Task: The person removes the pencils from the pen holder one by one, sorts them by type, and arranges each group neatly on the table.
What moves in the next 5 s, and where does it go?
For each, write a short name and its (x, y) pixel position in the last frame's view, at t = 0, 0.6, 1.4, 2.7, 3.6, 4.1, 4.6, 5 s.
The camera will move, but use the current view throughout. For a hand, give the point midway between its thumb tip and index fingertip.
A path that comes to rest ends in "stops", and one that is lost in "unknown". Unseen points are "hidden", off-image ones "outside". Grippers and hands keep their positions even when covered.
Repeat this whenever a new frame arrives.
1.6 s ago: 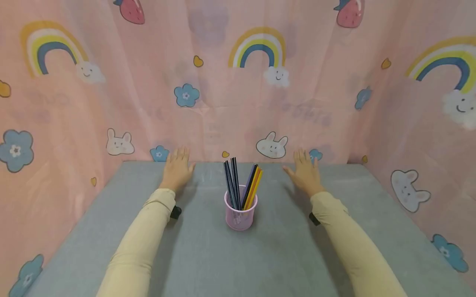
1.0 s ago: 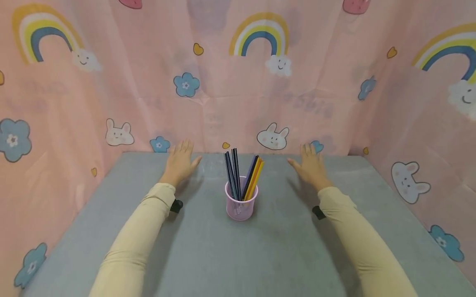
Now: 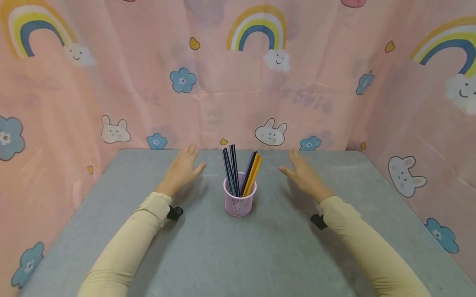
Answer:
yellow pencil with blue eraser: (253, 182) (253, 182) (253, 182) (253, 182) (253, 182) (252, 182) (253, 181) (260, 171)
left hand: (209, 155) (216, 162) (222, 169) (231, 179) stops
right hand: (291, 157) (283, 162) (274, 172) (267, 176) (264, 174) (263, 171) (263, 168) (271, 159)

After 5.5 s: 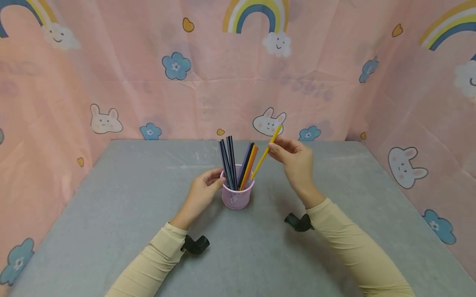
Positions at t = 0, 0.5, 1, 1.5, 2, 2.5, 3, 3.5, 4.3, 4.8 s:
yellow pencil with blue eraser: (266, 153) (275, 154) (273, 170) (271, 179) (270, 182) (268, 186) stops
right hand: (277, 142) (285, 142) (280, 153) (277, 162) (275, 166) (273, 171) (273, 174) (274, 171) (265, 159) (260, 158)

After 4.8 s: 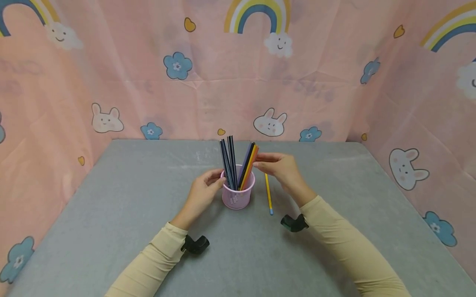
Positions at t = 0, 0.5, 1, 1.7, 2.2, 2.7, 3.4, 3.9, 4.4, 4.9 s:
orange pencil with yellow eraser: (249, 172) (249, 172) (248, 172) (255, 161) (261, 153) (271, 148) (280, 159) (281, 166) (281, 175) (280, 179)
right hand: (261, 158) (260, 157) (260, 156) (268, 145) (274, 137) (285, 131) (289, 140) (290, 147) (287, 154) (285, 160)

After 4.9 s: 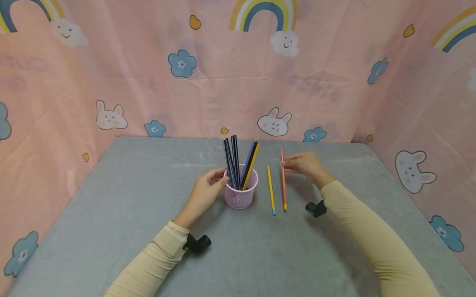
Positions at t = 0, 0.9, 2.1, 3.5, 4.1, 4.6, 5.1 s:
orange pencil with yellow eraser: (283, 180) (282, 188) stops
yellow pencil with blue eraser: (251, 169) (251, 169) (251, 169) (250, 169) (257, 160) (270, 146) (285, 148)
right hand: (288, 161) (286, 172) (275, 161) (260, 157) (267, 147) (281, 134) (297, 134)

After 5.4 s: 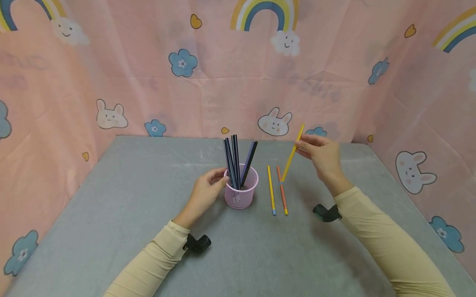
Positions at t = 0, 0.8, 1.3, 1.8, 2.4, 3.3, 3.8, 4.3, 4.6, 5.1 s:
yellow pencil with blue eraser: (293, 154) (295, 173) (292, 182) (292, 187) (291, 189) (290, 193) stops
right hand: (302, 138) (301, 156) (297, 165) (296, 171) (295, 171) (274, 158) (264, 158) (258, 158) stops

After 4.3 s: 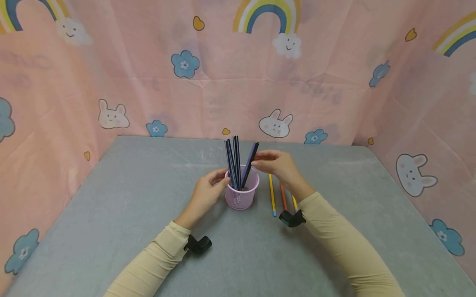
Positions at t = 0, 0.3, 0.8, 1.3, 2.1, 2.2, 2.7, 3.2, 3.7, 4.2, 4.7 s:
black pencil: (250, 167) (249, 167) (249, 166) (256, 156) (284, 140) (287, 142) (297, 153) (305, 163) (307, 172) (305, 181) (303, 184)
right hand: (259, 159) (259, 157) (258, 155) (267, 145) (293, 127) (296, 129) (304, 138) (312, 147) (312, 155) (310, 163) (307, 168)

